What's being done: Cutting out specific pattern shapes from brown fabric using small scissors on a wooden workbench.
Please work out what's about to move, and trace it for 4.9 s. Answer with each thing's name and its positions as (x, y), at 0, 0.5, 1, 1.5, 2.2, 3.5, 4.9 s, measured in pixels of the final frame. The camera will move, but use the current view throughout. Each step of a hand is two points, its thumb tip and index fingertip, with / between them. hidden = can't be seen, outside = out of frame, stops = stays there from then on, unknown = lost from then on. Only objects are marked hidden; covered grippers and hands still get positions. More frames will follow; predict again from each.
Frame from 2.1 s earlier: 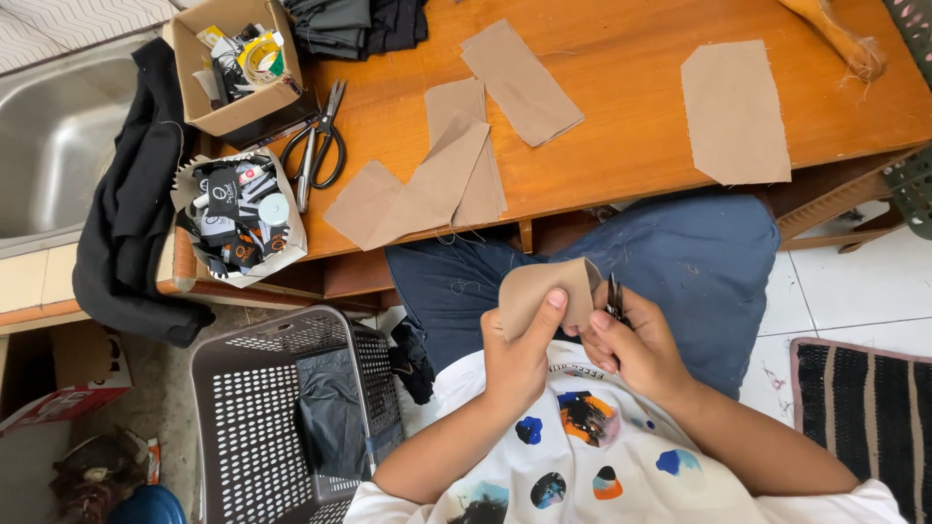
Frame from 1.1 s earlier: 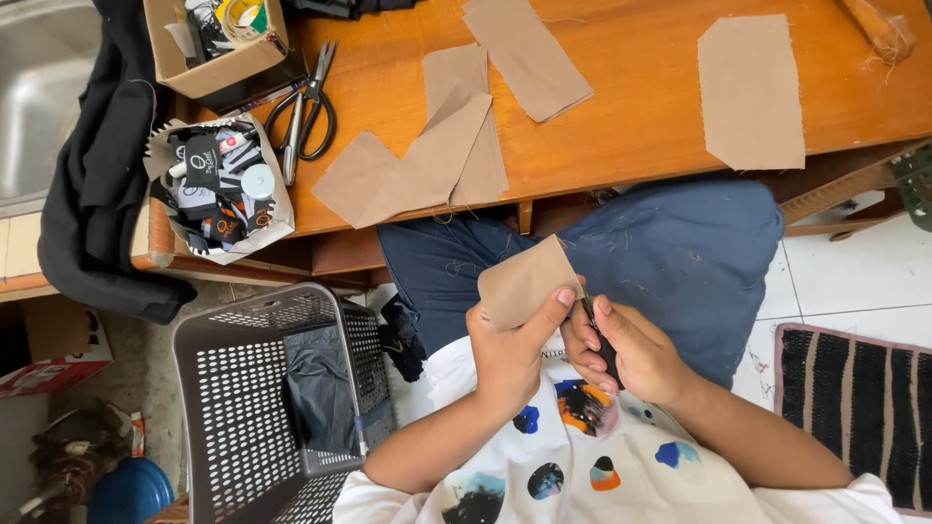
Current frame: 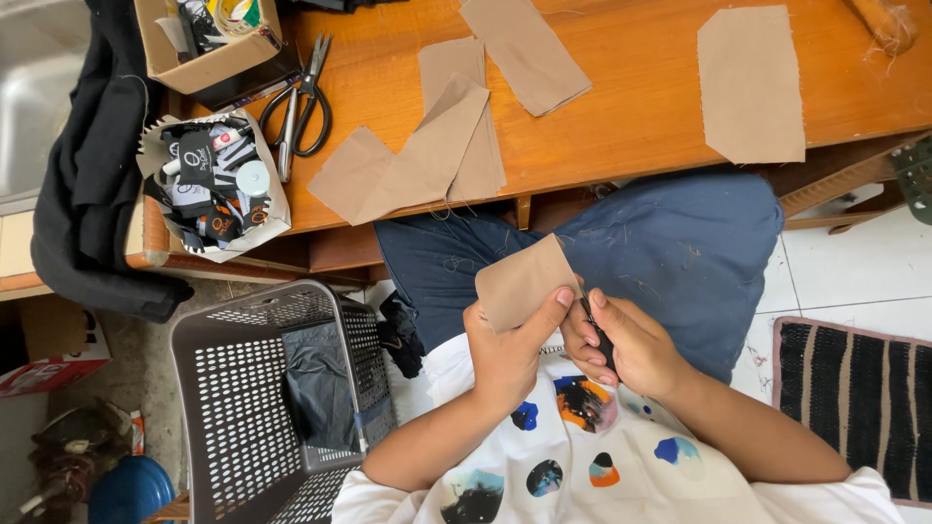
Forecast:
small black thread snips: (600, 338) (599, 335) (595, 329) (596, 331) (595, 330) (595, 328) (589, 316)
left hand: (579, 290)/(556, 263) (576, 292)/(555, 268) (571, 296)/(550, 274) (571, 302)/(551, 278) (572, 302)/(552, 280) (575, 305)/(556, 285) (581, 306)/(559, 281)

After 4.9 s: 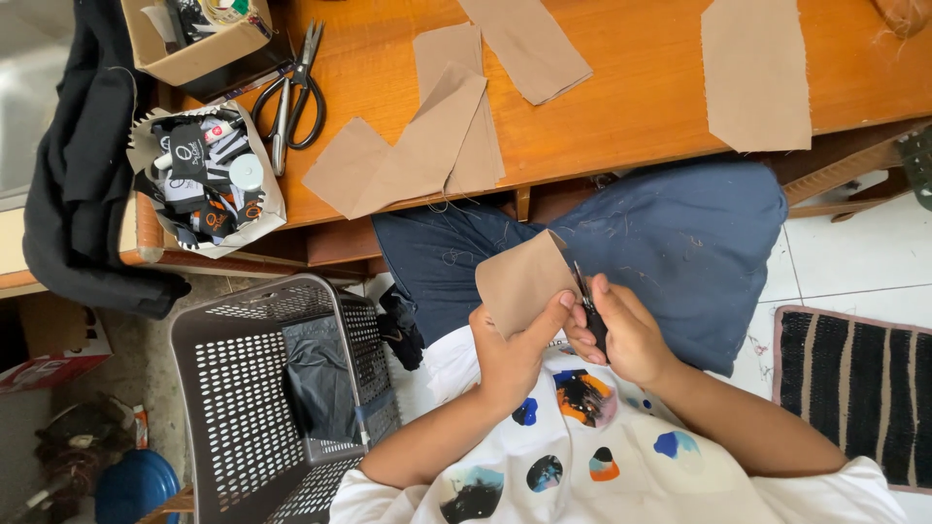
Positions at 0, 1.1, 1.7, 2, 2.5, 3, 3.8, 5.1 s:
small black thread snips: (590, 310) (615, 295) (623, 299) (610, 326) (613, 338) (609, 330) stops
brown fabric piece: (524, 281) (510, 263) stops
left hand: (582, 300)/(560, 275) (531, 276)/(520, 234) (579, 297)/(566, 273) (582, 294)/(563, 276) (596, 289)/(559, 279) (583, 289)/(533, 277) (565, 305)/(517, 270) (569, 304)/(514, 264)
right hand: (598, 272)/(581, 325) (586, 310)/(589, 321) (594, 316)/(594, 320) (615, 298)/(580, 312) (606, 298)/(589, 339) (603, 293)/(594, 334) (596, 291)/(588, 334) (594, 290)/(592, 332)

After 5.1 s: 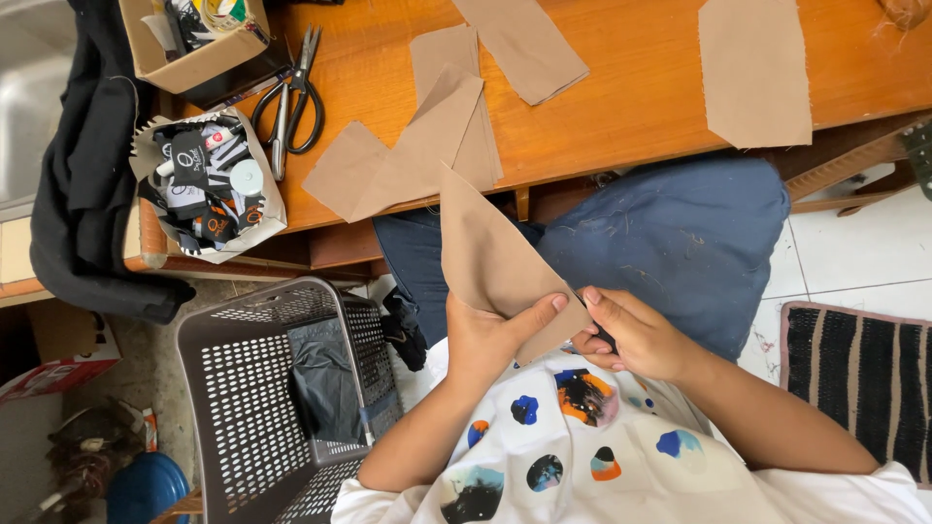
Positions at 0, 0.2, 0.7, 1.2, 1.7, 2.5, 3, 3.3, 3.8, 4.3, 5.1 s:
small black thread snips: (603, 335) (602, 335) (603, 334) (601, 331) (599, 324) (598, 330) (598, 330) (592, 310) (594, 318) (595, 327) (594, 327)
left hand: (565, 304)/(509, 265) (565, 305)/(510, 266) (568, 308)/(514, 268) (574, 306)/(519, 267) (573, 306)/(518, 267) (574, 306)/(525, 274) (574, 306)/(532, 274) (553, 285)/(533, 272) (551, 289)/(531, 275) (565, 299)/(528, 278) (554, 298)/(512, 271)
right hand: (591, 290)/(590, 332) (590, 291)/(589, 334) (591, 289)/(590, 334) (592, 287)/(593, 337) (590, 285)/(584, 336) (588, 283)/(583, 335) (589, 284)/(586, 335) (591, 285)/(590, 332) (589, 292)/(574, 341) (585, 292)/(568, 344) (586, 290)/(565, 335)

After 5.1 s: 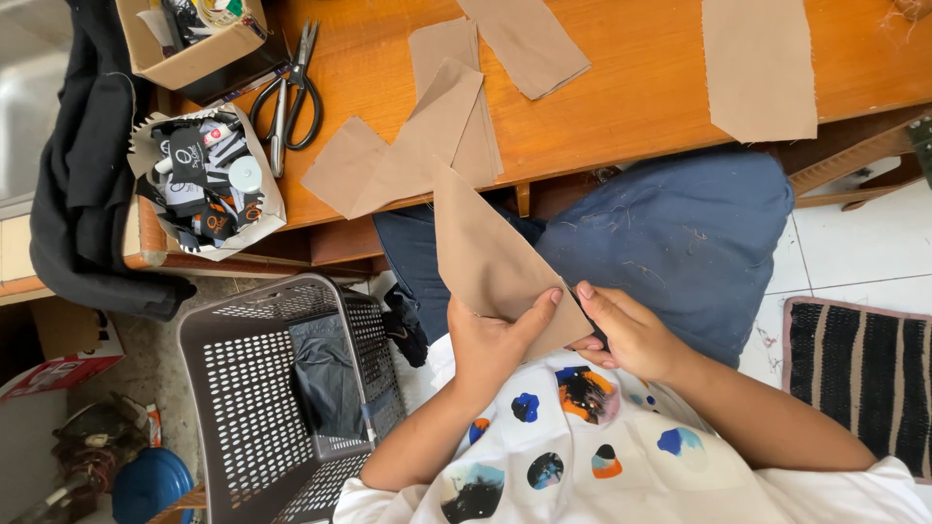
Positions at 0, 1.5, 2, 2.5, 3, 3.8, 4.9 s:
small black thread snips: (594, 323) (588, 312) (591, 314) (591, 312) (606, 279) (641, 207) (553, 113)
brown fabric piece: (498, 268) (502, 268) (506, 269) (507, 267) (501, 254) (498, 134) (485, 98)
left hand: (554, 295)/(511, 268) (557, 296)/(515, 266) (562, 298)/(520, 265) (566, 300)/(523, 268) (560, 287)/(530, 239) (497, 145)/(470, 115) (404, 70)/(385, 51)
right hand: (586, 286)/(565, 332) (584, 281)/(576, 336) (586, 281)/(576, 335) (590, 278)/(581, 331) (607, 239)/(591, 289) (610, 201)/(611, 224) (515, 135)/(548, 131)

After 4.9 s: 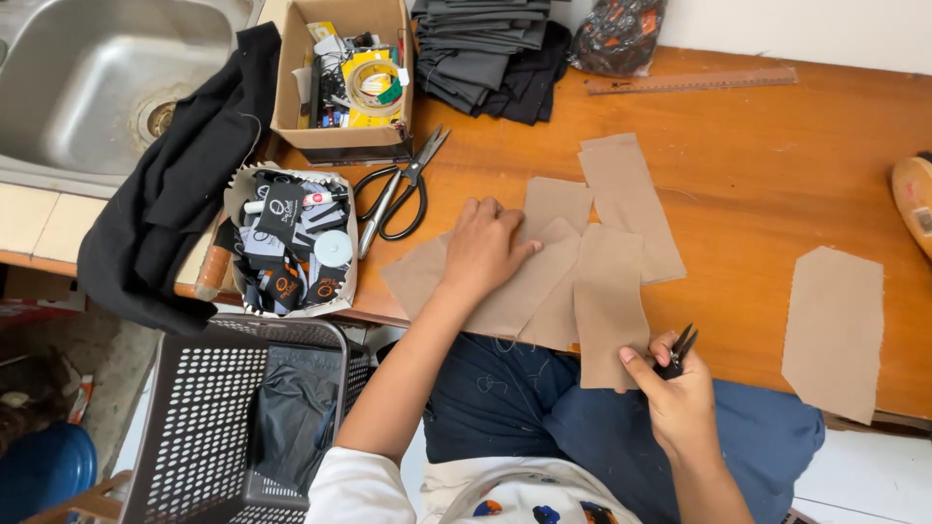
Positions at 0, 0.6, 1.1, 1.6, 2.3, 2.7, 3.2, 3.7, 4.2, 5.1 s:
small black thread snips: (676, 355) (697, 331) (762, 283) (755, 171) (703, 238) (766, 250) outside (795, 217) (689, 114) (622, 127)
brown fabric piece: (610, 306) (620, 296) (668, 287) (649, 137) (641, 218) (673, 210) (692, 219) (667, 206) (567, 132) (542, 155)
brown fabric piece: (495, 291) (484, 288) (420, 169) (435, 202) stops
left hand: (536, 240)/(523, 212) (533, 250)/(524, 245) (431, 107)/(404, 69) (621, 71)/(626, 63) (624, 158)/(618, 134) (692, 155)/(700, 103) (733, 200)/(770, 115) (719, 176)/(734, 136) (501, 89)/(492, 93) (470, 139)/(473, 128)
right hand: (629, 353)/(666, 369) (650, 326)/(688, 341) (695, 278)/(747, 286) (696, 182)/(748, 182) (673, 243)/(706, 246) (701, 242)/(746, 255) (920, 166)/outside (702, 224)/(772, 244) (638, 129)/(688, 129) (613, 139)/(615, 132)

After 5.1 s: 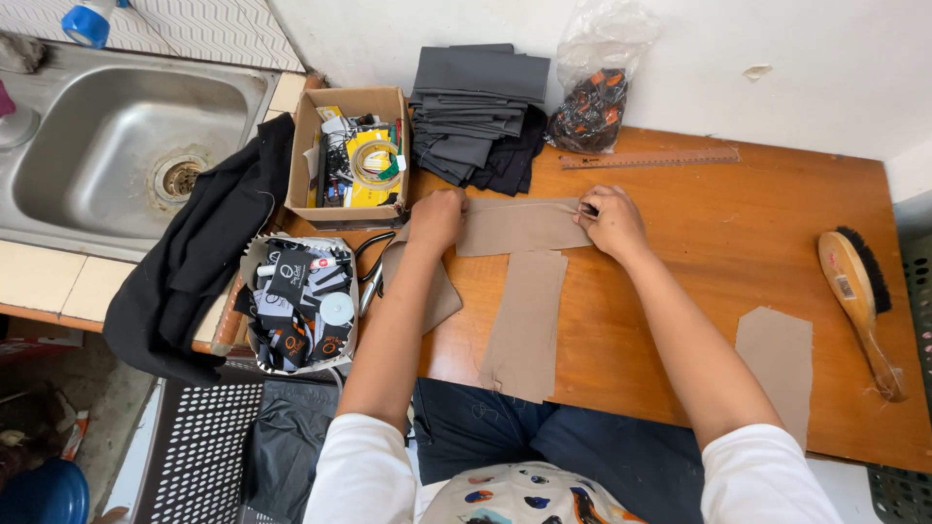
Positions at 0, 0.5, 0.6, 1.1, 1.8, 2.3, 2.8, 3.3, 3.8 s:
small black thread snips: (588, 211) (594, 204) (589, 210) (606, 305) (472, 301) (442, 304) (435, 284) stops
brown fabric piece: (434, 294) (434, 294) (434, 294) (424, 254) (417, 320) (422, 343) (415, 333) stops
left hand: (457, 218)/(460, 210) (462, 208)/(467, 194) (487, 228)/(485, 201) (437, 274)/(435, 258) (423, 390)/(385, 368) (372, 399)/(362, 388) (393, 420)/(390, 418) (388, 423)/(388, 436) (384, 423)/(392, 436)
right hand: (581, 220)/(582, 215) (576, 217)/(595, 218) (575, 221)/(592, 222) (593, 297)/(601, 284) (473, 303)/(456, 297) (438, 313)/(428, 298) (431, 291)/(415, 273) (435, 290)/(411, 263) (440, 294)/(426, 255)

